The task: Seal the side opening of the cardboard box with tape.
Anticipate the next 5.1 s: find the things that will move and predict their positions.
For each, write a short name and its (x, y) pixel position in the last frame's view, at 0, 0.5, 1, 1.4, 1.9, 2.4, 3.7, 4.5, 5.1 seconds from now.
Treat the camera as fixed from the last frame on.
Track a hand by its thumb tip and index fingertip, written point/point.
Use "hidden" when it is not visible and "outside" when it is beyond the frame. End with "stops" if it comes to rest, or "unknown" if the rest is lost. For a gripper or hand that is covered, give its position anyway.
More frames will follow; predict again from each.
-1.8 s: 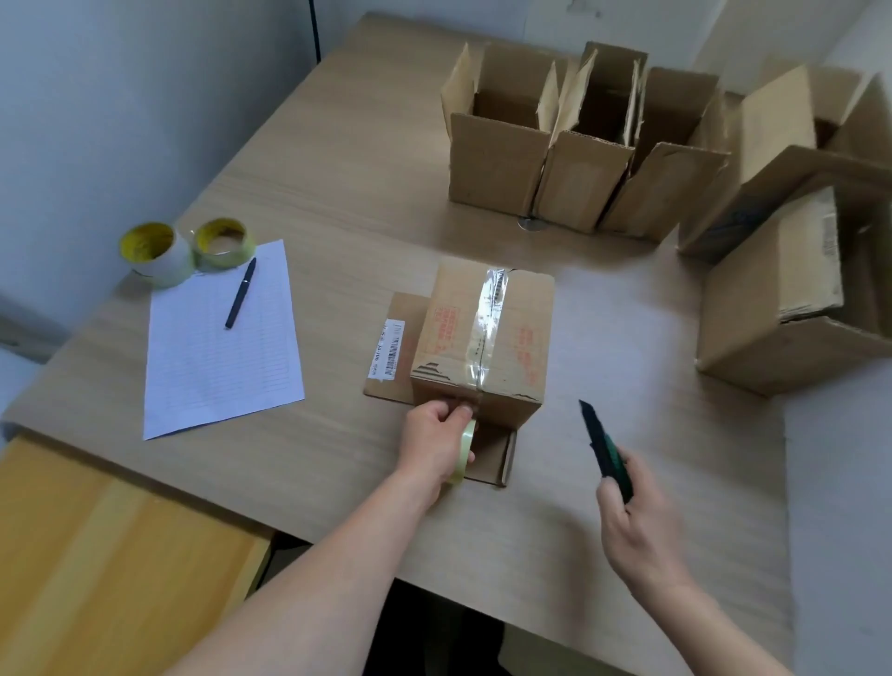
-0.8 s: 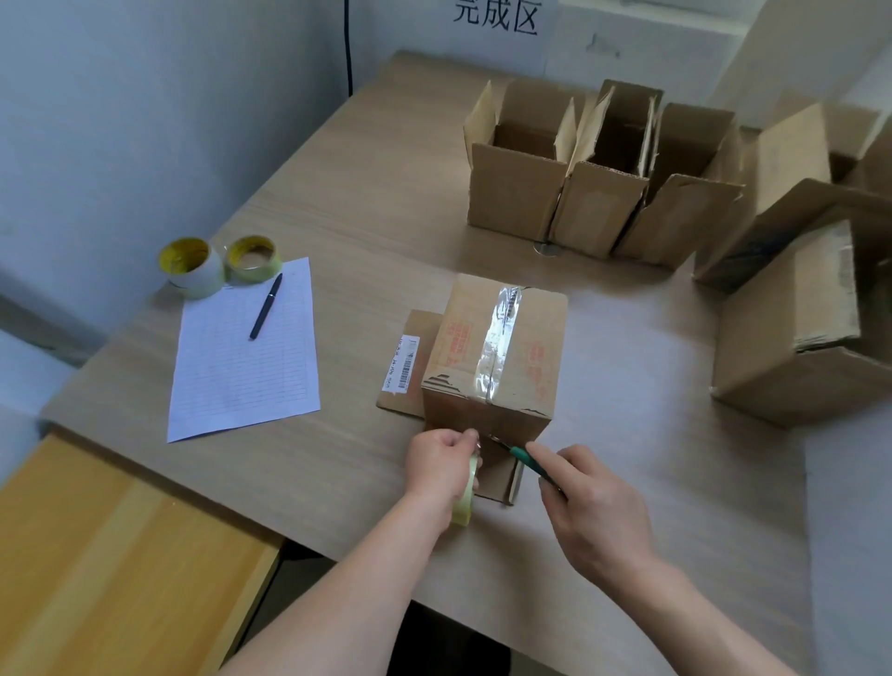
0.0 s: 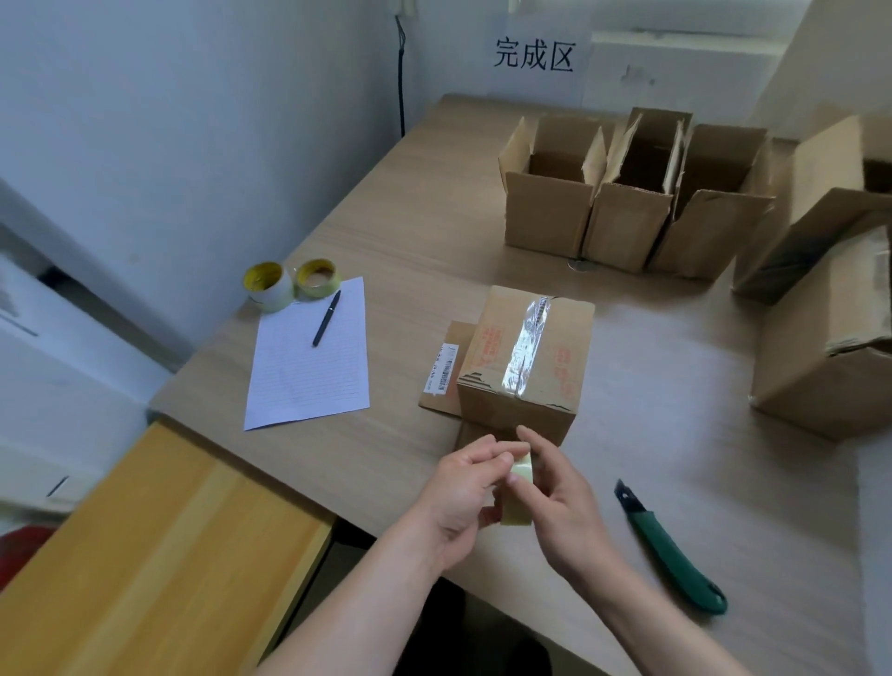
small cardboard box with red print: (523, 362) (523, 362) (523, 362) (523, 362) (523, 362) (524, 363) (525, 358) (536, 348) (535, 346)
clear tape roll with yellow core: (516, 491) (499, 493) (482, 485) (588, 464) (597, 429) (586, 427) (634, 395) (651, 400) (655, 402)
green utility knife: (672, 552) (672, 552) (672, 552) (672, 552) (672, 552) (672, 552) (672, 552) (601, 479) (595, 459)
left hand: (514, 452)/(538, 445) (450, 443)/(444, 402) (470, 439)/(466, 450) (458, 392)/(455, 406) (466, 372)/(462, 384) (479, 369)/(458, 337) (613, 417)/(626, 405) (621, 420)/(619, 409) (629, 414)/(624, 407)
right hand: (504, 475)/(511, 430) (486, 443)/(479, 458) (466, 448)/(464, 460) (572, 430)/(577, 407) (565, 396)/(594, 388) (557, 402)/(581, 386) (609, 408)/(623, 417) (595, 503)/(600, 473) (589, 485)/(597, 455)

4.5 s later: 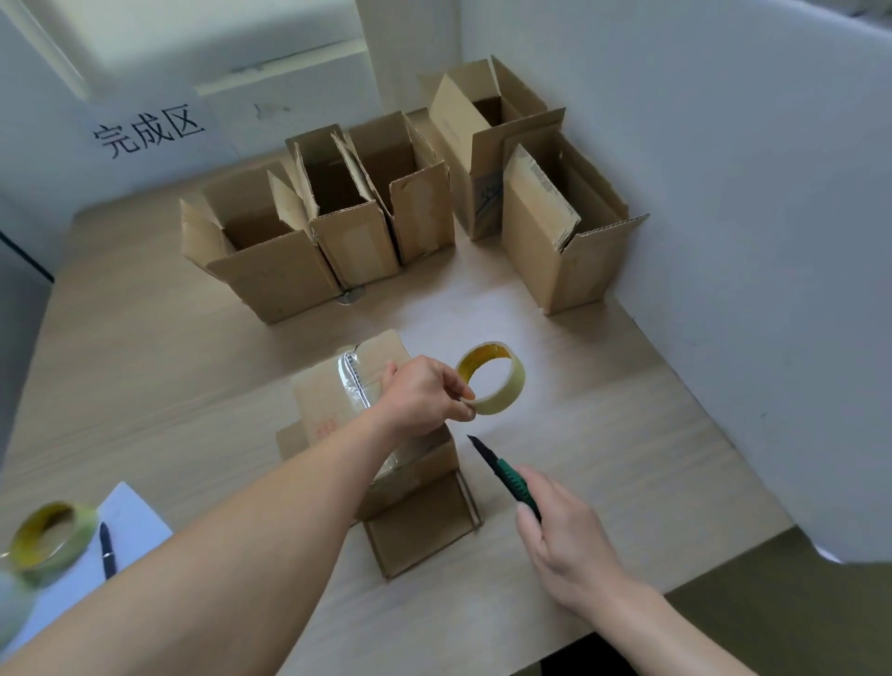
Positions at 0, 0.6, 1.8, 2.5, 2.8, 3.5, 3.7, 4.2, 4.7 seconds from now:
small cardboard box with red print: (369, 411) (367, 409) (363, 408) (361, 423) (366, 429) (379, 424) (374, 419) (358, 387) (334, 381)
clear tape roll with yellow core: (489, 378) (493, 376) (481, 385) hidden hidden (455, 406) (470, 396) (522, 396) (522, 394)
green utility knife: (509, 478) (492, 469) hidden (571, 466) stops
left hand: (483, 411)/(474, 405) (484, 401)/(476, 399) (478, 398)/(475, 386) (475, 409)/(456, 358) (448, 415)/(463, 370) (331, 445)/(335, 437) (345, 429)/(273, 412) (370, 430)/(361, 349) (403, 392)/(373, 355)
right hand: (520, 500)/(503, 469) (505, 489)/(489, 457) (474, 406)/(464, 364) (489, 386)/(490, 391) (499, 382)/(510, 392) (434, 384)/(445, 395) (449, 380)/(461, 383) (510, 368)/(519, 372) (509, 366)/(519, 372)

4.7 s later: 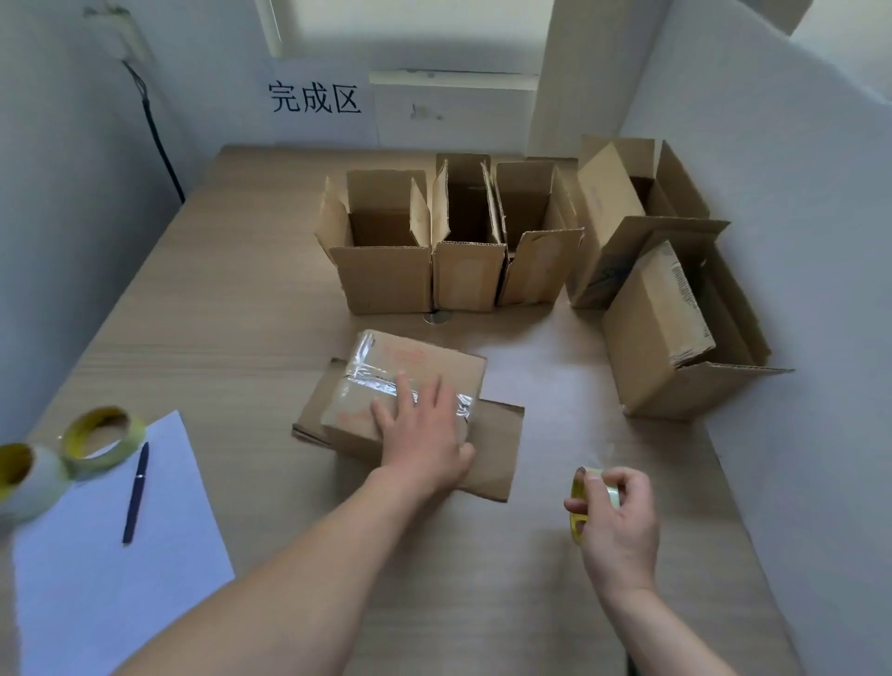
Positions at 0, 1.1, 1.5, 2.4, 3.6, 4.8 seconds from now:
small cardboard box with red print: (401, 401) (402, 414) (401, 416) (401, 416) (407, 398) (397, 427)
clear tape roll with yellow core: (592, 505) (492, 526) (455, 564) (498, 430) (495, 439) (517, 425)
green utility knife: (623, 611) (623, 611) (623, 611) (623, 611) (623, 611) (623, 574)
left hand: (466, 444)/(449, 394) (431, 469)/(435, 430) (425, 517)/(423, 528) (338, 464)/(334, 498) (432, 456)/(451, 395) (489, 447)/(494, 435)
right hand: (588, 468)/(597, 480) (486, 496)/(488, 511) (439, 527)/(440, 536) (470, 425)/(476, 397) (488, 449)/(469, 397) (608, 583)/(643, 556)

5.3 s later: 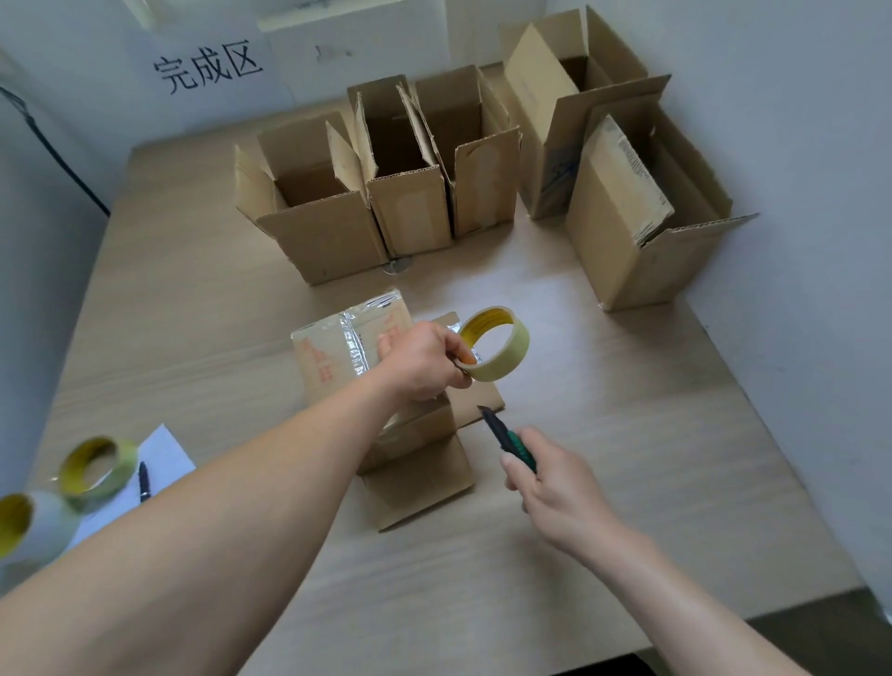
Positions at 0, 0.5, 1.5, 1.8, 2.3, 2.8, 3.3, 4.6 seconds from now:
small cardboard box with red print: (369, 379) (367, 378) (368, 373) (366, 377) (363, 392) (352, 387) (365, 383) (365, 378)
clear tape roll with yellow core: (492, 344) (496, 345) (495, 356) (498, 374) (498, 373) (474, 390) (511, 472) (526, 508)
green utility knife: (510, 440) (477, 428) (547, 435) stops
left hand: (478, 377)/(473, 365) (481, 375)/(477, 365) (475, 373)/(477, 347) (464, 368)/(465, 343) (451, 407)/(444, 385) (353, 411)/(315, 384) (357, 420)/(325, 383) (338, 411)/(303, 391)
right hand: (507, 457)/(514, 463) (475, 436)/(474, 437) (478, 375)/(462, 331) (495, 374)/(475, 358) (495, 352)/(500, 367) (466, 370)/(476, 381) (499, 490)/(509, 478) (399, 372)/(404, 330)

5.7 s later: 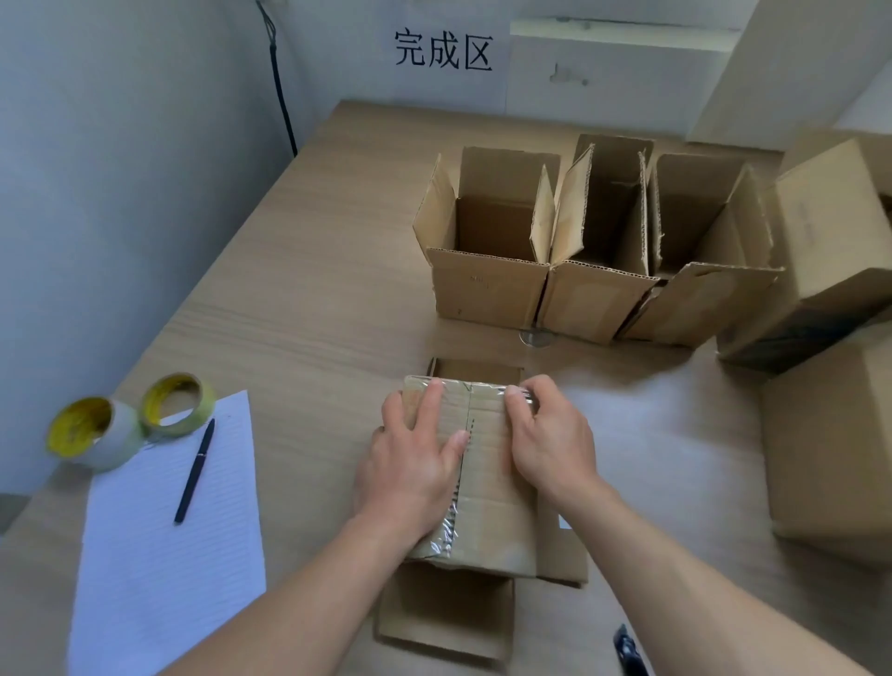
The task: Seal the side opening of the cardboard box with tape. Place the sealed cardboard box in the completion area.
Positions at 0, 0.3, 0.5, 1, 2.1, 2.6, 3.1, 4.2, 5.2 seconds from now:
small cardboard box with red print: (474, 481) (469, 480) (470, 487) (472, 483) (468, 470) (463, 473) (464, 473) (449, 413) (517, 476)
left hand: (460, 429)/(433, 379) (459, 425)/(432, 376) (460, 425)/(431, 376) (450, 377)/(441, 388) (392, 487)/(395, 453) (453, 554)/(427, 447) (433, 556)/(414, 444) (209, 425)/(316, 469) (416, 505)/(453, 449)
right hand: (514, 386)/(517, 403) (512, 378)/(514, 401) (494, 389)/(497, 369) (506, 381)/(495, 406) (496, 437)/(527, 388) (485, 483)/(508, 424) (492, 482)/(503, 427) (657, 469)/(562, 539) (635, 492)/(618, 522)

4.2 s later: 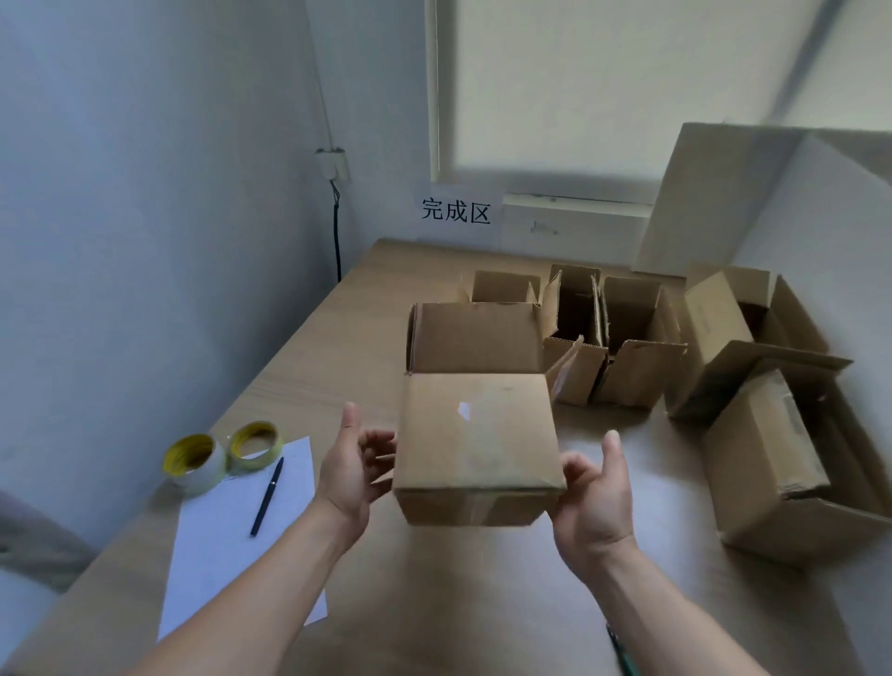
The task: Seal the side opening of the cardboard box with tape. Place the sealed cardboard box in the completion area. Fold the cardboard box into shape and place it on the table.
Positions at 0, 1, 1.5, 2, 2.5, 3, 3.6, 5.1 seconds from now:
small cardboard box with red print: (477, 425) (522, 488) (644, 475) (676, 444) (674, 439) (674, 439) hidden hidden
left hand: (350, 404)/(400, 444) (457, 480)/(480, 447) (591, 455)/(607, 422) (624, 431)/(635, 392) (634, 421)/(605, 385) (306, 606)/(284, 587) unknown
right hand: (603, 434)/(552, 475) (601, 473)/(593, 498) (736, 471)/(736, 425) (747, 434)/(745, 437) (679, 420)/(677, 392) (379, 570)/(390, 527) outside unknown

